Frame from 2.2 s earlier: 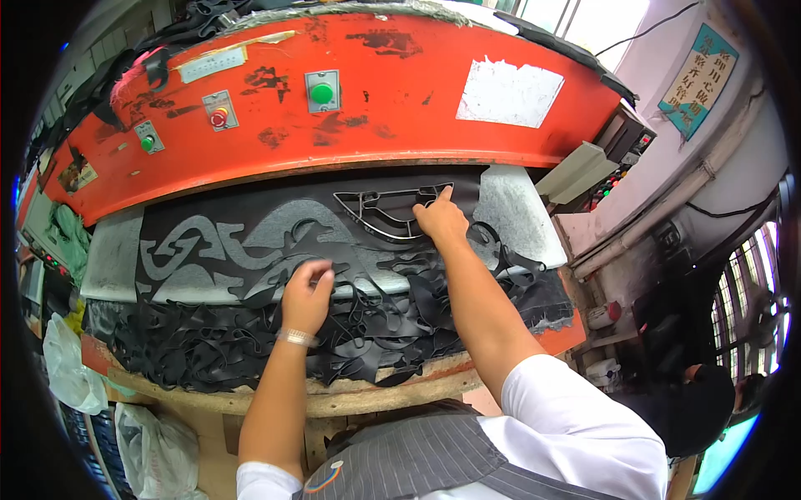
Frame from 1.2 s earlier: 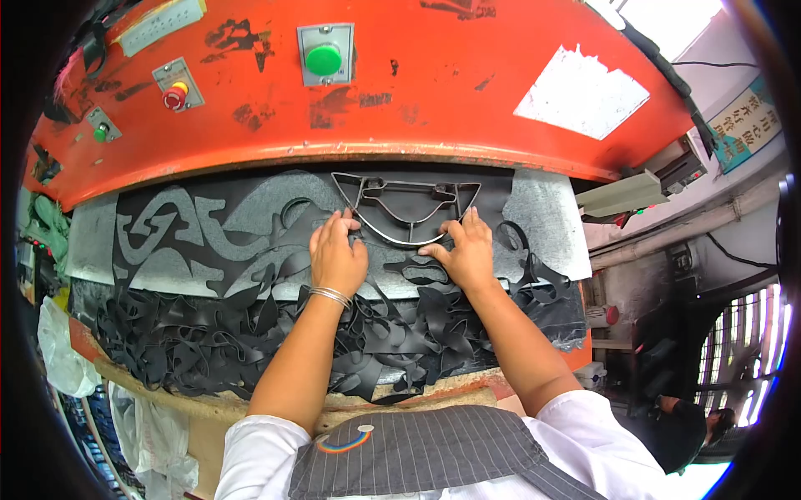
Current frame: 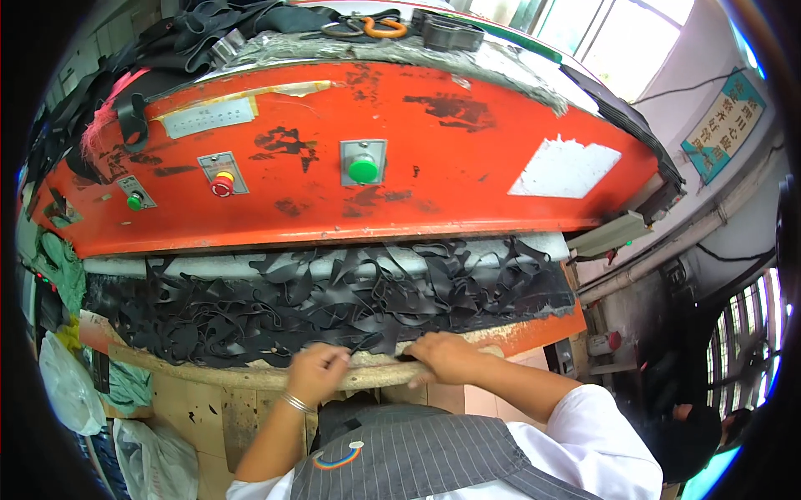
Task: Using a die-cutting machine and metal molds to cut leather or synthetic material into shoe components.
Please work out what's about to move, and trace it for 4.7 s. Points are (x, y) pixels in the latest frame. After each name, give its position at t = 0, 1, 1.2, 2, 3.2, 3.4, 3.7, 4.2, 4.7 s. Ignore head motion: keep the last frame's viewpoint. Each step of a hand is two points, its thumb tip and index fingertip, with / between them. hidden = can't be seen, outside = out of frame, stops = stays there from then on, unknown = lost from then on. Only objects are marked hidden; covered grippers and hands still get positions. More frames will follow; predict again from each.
arched metal cutting die: hidden (418, 217) (429, 177) (436, 186) (440, 192) (441, 195) (440, 191) (437, 183) (439, 182)
left hand: (343, 356)/(342, 352) (463, 324)/(468, 297) (459, 323)/(463, 296) (379, 205)/(374, 194) (380, 194)/(381, 180) (379, 203)/(380, 186) (378, 205)/(375, 194) (384, 207)/(384, 196) (379, 185)/(379, 178)
right hand: (413, 378)/(411, 351) (382, 216)/(382, 215) (407, 164)/(408, 159) (471, 198)/(476, 194) (490, 251)/(499, 232) (506, 232)/(523, 212) (479, 221)/(487, 204) (478, 203)/(483, 186) (474, 223)/(486, 210)

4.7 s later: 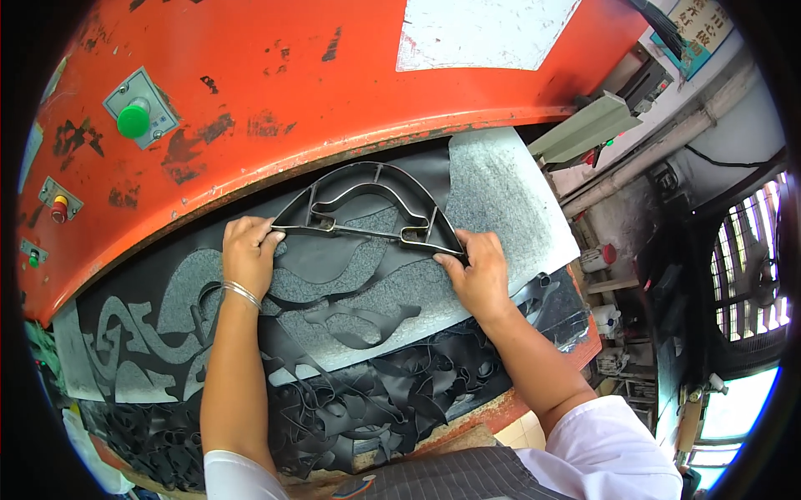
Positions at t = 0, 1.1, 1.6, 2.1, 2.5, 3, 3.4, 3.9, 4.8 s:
arched metal cutting die: (369, 204) (381, 203) (375, 200) (351, 201) (373, 209) (371, 213) (379, 213) stops
left hand: (278, 237)/(274, 224) (274, 234)/(270, 228) (260, 234)/(257, 229) (232, 233)/(226, 212) (259, 244)/(256, 225) (259, 249)/(256, 234) (266, 248)/(265, 230) (277, 245)/(276, 227) (263, 247)/(259, 228)
right hand: (443, 260)/(459, 233) (458, 259)/(470, 233) (453, 257)/(468, 223) (454, 253)/(469, 211) (460, 268)/(476, 218) (466, 270)/(474, 223) (471, 269)/(477, 232) (472, 264)/(480, 236) (468, 269)/(475, 232)

